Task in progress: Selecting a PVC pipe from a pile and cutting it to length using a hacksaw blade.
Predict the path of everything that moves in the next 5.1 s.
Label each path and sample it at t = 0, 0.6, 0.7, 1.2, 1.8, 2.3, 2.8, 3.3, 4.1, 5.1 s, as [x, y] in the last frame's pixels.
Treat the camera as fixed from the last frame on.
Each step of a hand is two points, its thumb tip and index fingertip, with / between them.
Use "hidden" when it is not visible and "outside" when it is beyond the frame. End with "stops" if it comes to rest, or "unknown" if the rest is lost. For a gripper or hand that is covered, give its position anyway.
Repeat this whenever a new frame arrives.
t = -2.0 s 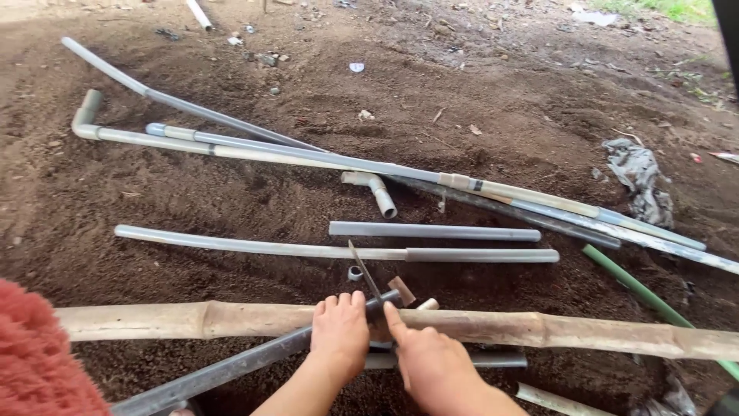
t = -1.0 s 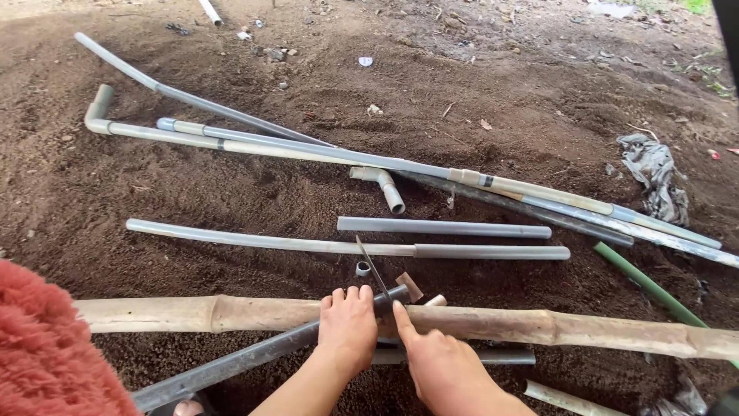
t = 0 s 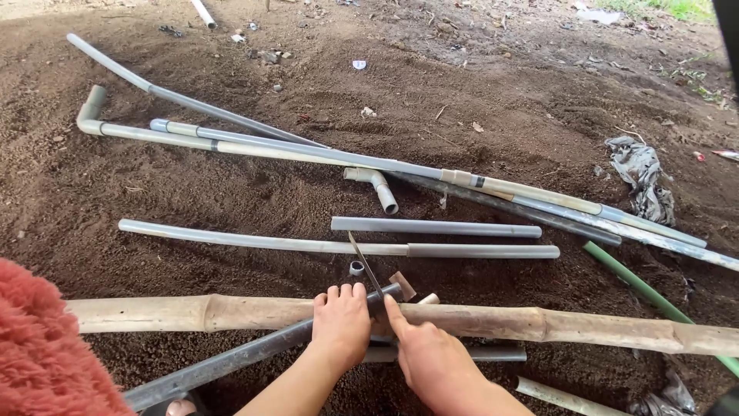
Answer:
hand saw blade: [365, 265] [380, 287] [377, 283] [369, 267] [365, 266] [369, 271] [377, 283] [378, 286] [373, 282] [371, 281]
left hand: [353, 336]/[358, 298] [354, 334]/[361, 295] [354, 334]/[361, 294] [358, 319]/[360, 297] [362, 326]/[360, 297] [359, 322]/[360, 298] [357, 313]/[360, 300] [363, 314]/[361, 298] [357, 312]/[361, 299] [360, 325]/[359, 295]
right hand: [410, 350]/[390, 301] [426, 384]/[406, 322] [423, 381]/[404, 322] [408, 355]/[390, 304] [409, 347]/[388, 300] [413, 355]/[393, 306] [431, 372]/[401, 316] [433, 383]/[401, 319] [425, 372]/[394, 308] [428, 351]/[400, 327]

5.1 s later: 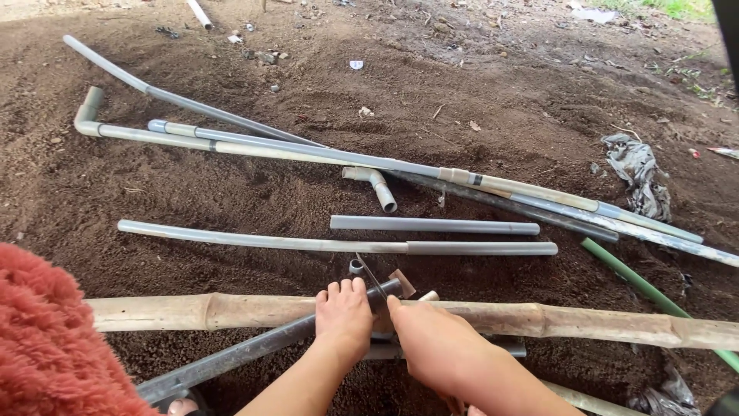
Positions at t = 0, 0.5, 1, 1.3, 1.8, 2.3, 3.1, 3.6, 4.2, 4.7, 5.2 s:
hand saw blade: [372, 277] [369, 275] [375, 283] [370, 275] [374, 282] [376, 279] [376, 277] [367, 258] [374, 247] [378, 283] [367, 264]
right hand: [428, 346]/[400, 323] [419, 346]/[394, 319] [422, 344]/[398, 340] [421, 340]/[394, 319] [431, 354]/[396, 314] [434, 353]/[396, 303] [445, 388]/[401, 314] [419, 364]/[394, 304] [412, 353]/[402, 294] [425, 376]/[407, 318] [417, 342]/[388, 296]

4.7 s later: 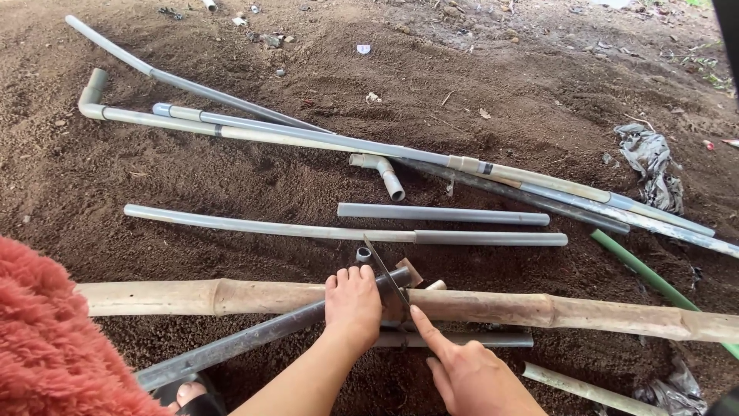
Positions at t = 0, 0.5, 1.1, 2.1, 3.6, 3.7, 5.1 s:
hand saw blade: [387, 272] [375, 252] [388, 267] [373, 242] [381, 263] [381, 266] [378, 257]
left hand: [365, 309]/[367, 281] [369, 307]/[368, 281] [366, 295]/[369, 282] [368, 300]/[369, 282] [371, 300]/[367, 283] [363, 290]/[366, 282] [362, 300]/[366, 281]
right hand: [433, 365]/[415, 307] [426, 331]/[397, 284] [444, 361]/[415, 300] [425, 344]/[401, 288] [429, 343]/[401, 292] [433, 341]/[402, 294] [416, 349]/[404, 298]

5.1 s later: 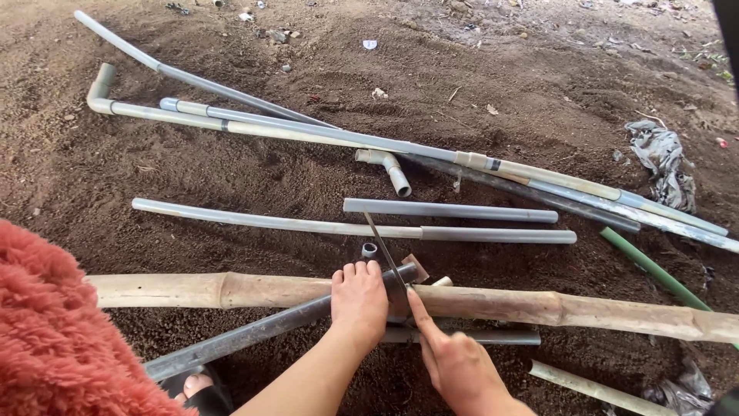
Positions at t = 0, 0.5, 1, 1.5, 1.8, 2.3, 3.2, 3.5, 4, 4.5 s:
hand saw blade: [386, 252] [379, 232] [382, 238] [387, 247] [384, 238] [386, 251] [393, 265] [391, 261] [388, 256] [377, 232]
right hand: [423, 345]/[412, 293] [414, 329]/[407, 280] [413, 333]/[409, 286] [418, 345]/[414, 298] [411, 334]/[409, 286] [430, 336]/[406, 288] [456, 359]/[417, 296] [444, 349]/[409, 293] [422, 353]/[411, 301] [409, 320]/[401, 275]

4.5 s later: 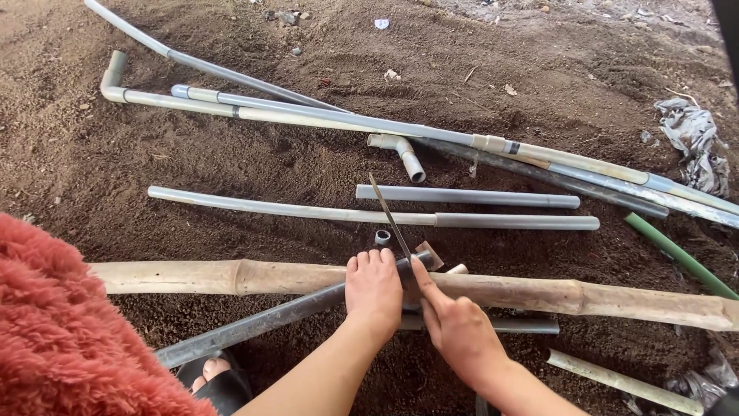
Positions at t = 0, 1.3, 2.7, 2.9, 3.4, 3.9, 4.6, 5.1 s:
hand saw blade: [391, 220] [415, 256] [424, 276] [426, 279] [396, 233] [397, 232] [407, 245] [392, 223]
left hand: [386, 283]/[388, 265] [384, 295]/[388, 265] [383, 290]/[388, 267] [383, 297]/[388, 266] [386, 275]/[388, 265] [392, 297]/[387, 265] stops
right hand: [425, 310]/[417, 264] [456, 339]/[439, 281] [478, 380]/[453, 316] [484, 384]/[459, 318] [435, 308]/[416, 263] [439, 314]/[416, 268] [444, 346]/[430, 291] [435, 319]/[422, 271]

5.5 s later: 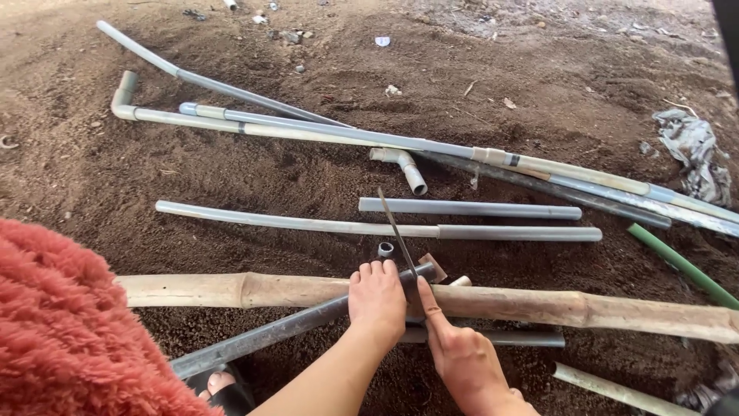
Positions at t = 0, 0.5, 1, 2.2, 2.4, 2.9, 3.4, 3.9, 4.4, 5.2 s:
hand saw blade: [398, 235] [399, 237] [405, 249] [407, 253] [401, 236] [411, 262] [408, 259] [405, 260] [408, 264] [412, 271]
left hand: [390, 310]/[390, 275] [389, 312]/[389, 275] [388, 311]/[389, 274] [390, 310]/[390, 273] [391, 306]/[390, 274] [390, 310]/[391, 274] [390, 293]/[393, 275] stops
right hand: [432, 335]/[426, 286] [430, 336]/[426, 288] [436, 347]/[431, 299] [438, 351]/[435, 304] [430, 336]/[427, 289] [438, 358]/[436, 309] [445, 359]/[435, 306] [448, 344]/[425, 295] [459, 356]/[429, 299] [470, 363]/[435, 308]

